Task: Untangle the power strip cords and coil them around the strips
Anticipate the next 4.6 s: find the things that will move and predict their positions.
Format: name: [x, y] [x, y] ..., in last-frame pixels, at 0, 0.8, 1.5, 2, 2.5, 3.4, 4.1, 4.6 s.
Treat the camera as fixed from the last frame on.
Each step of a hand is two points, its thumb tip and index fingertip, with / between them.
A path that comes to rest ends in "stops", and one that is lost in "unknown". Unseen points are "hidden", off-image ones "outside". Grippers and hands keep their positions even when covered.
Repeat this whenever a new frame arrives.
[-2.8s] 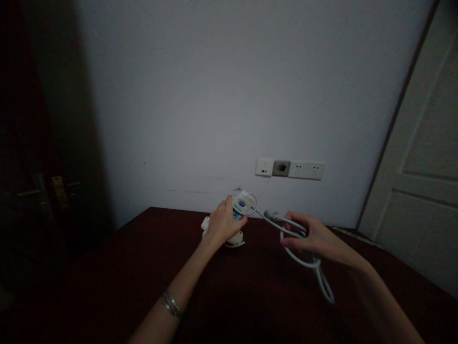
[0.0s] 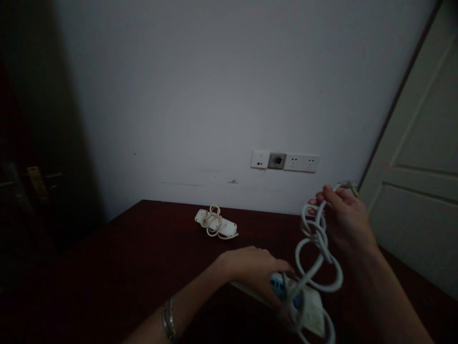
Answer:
white power strip with blue sockets and cord: [281, 292] [246, 233] [231, 221] [236, 225] [238, 223] [249, 230] [252, 228] [248, 226]
left hand: [283, 312]/[295, 284] [254, 213]/[250, 196] [231, 206]/[239, 208] [239, 204]/[230, 191] [236, 202]/[229, 197] [249, 213]/[241, 208] [243, 211]/[240, 211] [239, 206]/[241, 206]
right hand: [322, 188]/[327, 195] [288, 201]/[287, 203] [275, 205]/[269, 213] [244, 228]/[239, 228] [250, 224]/[244, 225] [268, 208]/[260, 214] [253, 219]/[259, 212] [250, 220]/[255, 211]

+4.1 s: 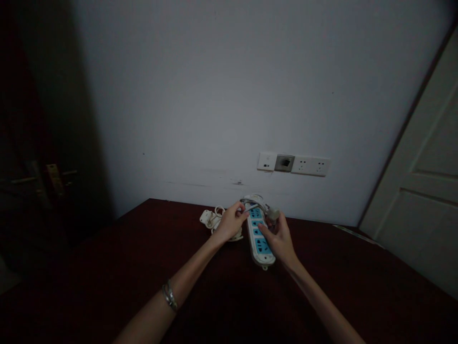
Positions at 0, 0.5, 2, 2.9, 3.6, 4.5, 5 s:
white power strip with blue sockets and cord: [259, 231] [255, 229] [255, 232] [249, 230] [254, 229] [256, 232] [258, 230]
left hand: [250, 213]/[246, 213] [246, 208]/[248, 209] [248, 210]/[249, 211] [256, 209]/[245, 210] [255, 211]/[247, 212] [251, 226]/[249, 220] [252, 229]/[246, 219]
right hand: [260, 222]/[267, 215] [257, 223]/[262, 214] [261, 224]/[258, 202] [259, 224]/[259, 211] [261, 223]/[262, 205] stops

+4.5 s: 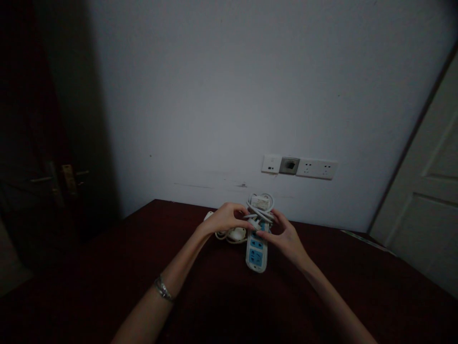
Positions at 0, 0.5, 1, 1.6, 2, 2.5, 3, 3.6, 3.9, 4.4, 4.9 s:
left hand: [253, 228]/[252, 222] [255, 231]/[249, 221] [256, 224]/[250, 221] [255, 225]/[249, 223] [254, 219]/[248, 220] [258, 228]/[252, 217] [263, 226]/[258, 213] [264, 224]/[259, 212] [261, 223]/[253, 215] [262, 223]/[254, 218] [261, 230]/[249, 220]
right hand: [259, 229]/[266, 208] [259, 231]/[266, 207] [260, 228]/[268, 208] [259, 229]/[268, 209] [261, 225]/[263, 210] [260, 223]/[271, 210] [264, 220]/[267, 210] [266, 221]/[274, 208] [265, 224]/[273, 208] [268, 222]/[276, 208] [264, 226]/[273, 213]

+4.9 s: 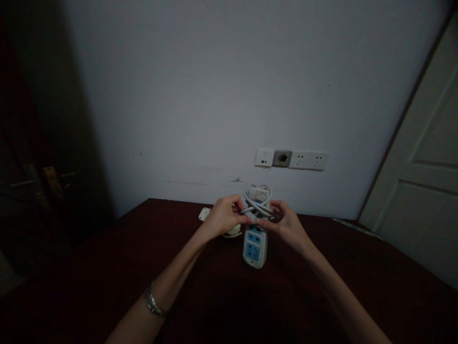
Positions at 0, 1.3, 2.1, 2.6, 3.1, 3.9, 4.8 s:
left hand: [254, 223]/[243, 213] [254, 212]/[245, 208] [254, 212]/[247, 204] [254, 214]/[248, 205] [257, 209]/[250, 205] [254, 216]/[246, 206] [253, 214]/[244, 209]
right hand: [258, 219]/[266, 205] [258, 217]/[254, 204] [261, 211]/[260, 202] [260, 213]/[266, 202] [261, 211]/[277, 197] [261, 218]/[258, 205] [262, 216]/[262, 206]

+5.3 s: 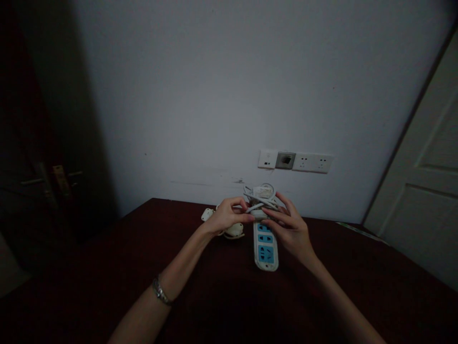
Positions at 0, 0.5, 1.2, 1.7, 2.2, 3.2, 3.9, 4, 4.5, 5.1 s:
white power strip with blue sockets and cord: [264, 228] [263, 227] [263, 228] [262, 227] [261, 235] [256, 236] [254, 248] [253, 250] [252, 255] [254, 257]
left hand: [256, 221]/[245, 214] [257, 221]/[244, 214] [258, 222]/[246, 216] [255, 218]/[246, 217] [256, 218]/[250, 220] [252, 225]/[245, 220] [247, 236]/[238, 232] [245, 236]/[235, 234] [243, 242]/[234, 239] [241, 242]/[234, 234]
right hand: [266, 220]/[263, 210] [266, 220]/[263, 210] [266, 220]/[261, 211] [264, 220]/[260, 211] [262, 220]/[258, 201] [257, 226]/[256, 215] [252, 233]/[252, 224] [250, 234]/[250, 225] [246, 237]/[247, 228] [244, 240]/[244, 229]

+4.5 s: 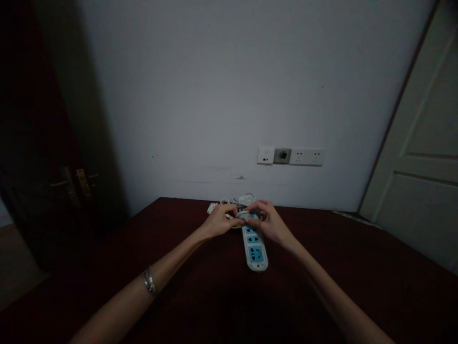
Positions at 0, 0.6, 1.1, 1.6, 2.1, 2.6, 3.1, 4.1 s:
white power strip with blue sockets and cord: [252, 233] [253, 234] [249, 234] [253, 235] [253, 237] [253, 234] [252, 231] [253, 224]
left hand: [244, 223]/[236, 221] [242, 223]/[236, 217] [238, 220]/[236, 217] [242, 222]/[238, 219] [242, 223]/[237, 220] [243, 222]/[235, 218] [241, 216]/[237, 214] [250, 211]/[245, 212]
right hand: [246, 219]/[247, 212] [245, 221]/[244, 213] [246, 221]/[243, 213] [246, 221]/[244, 214] [247, 222]/[241, 213] [247, 219]/[247, 214] [248, 217]/[251, 216] [255, 212]/[255, 211]

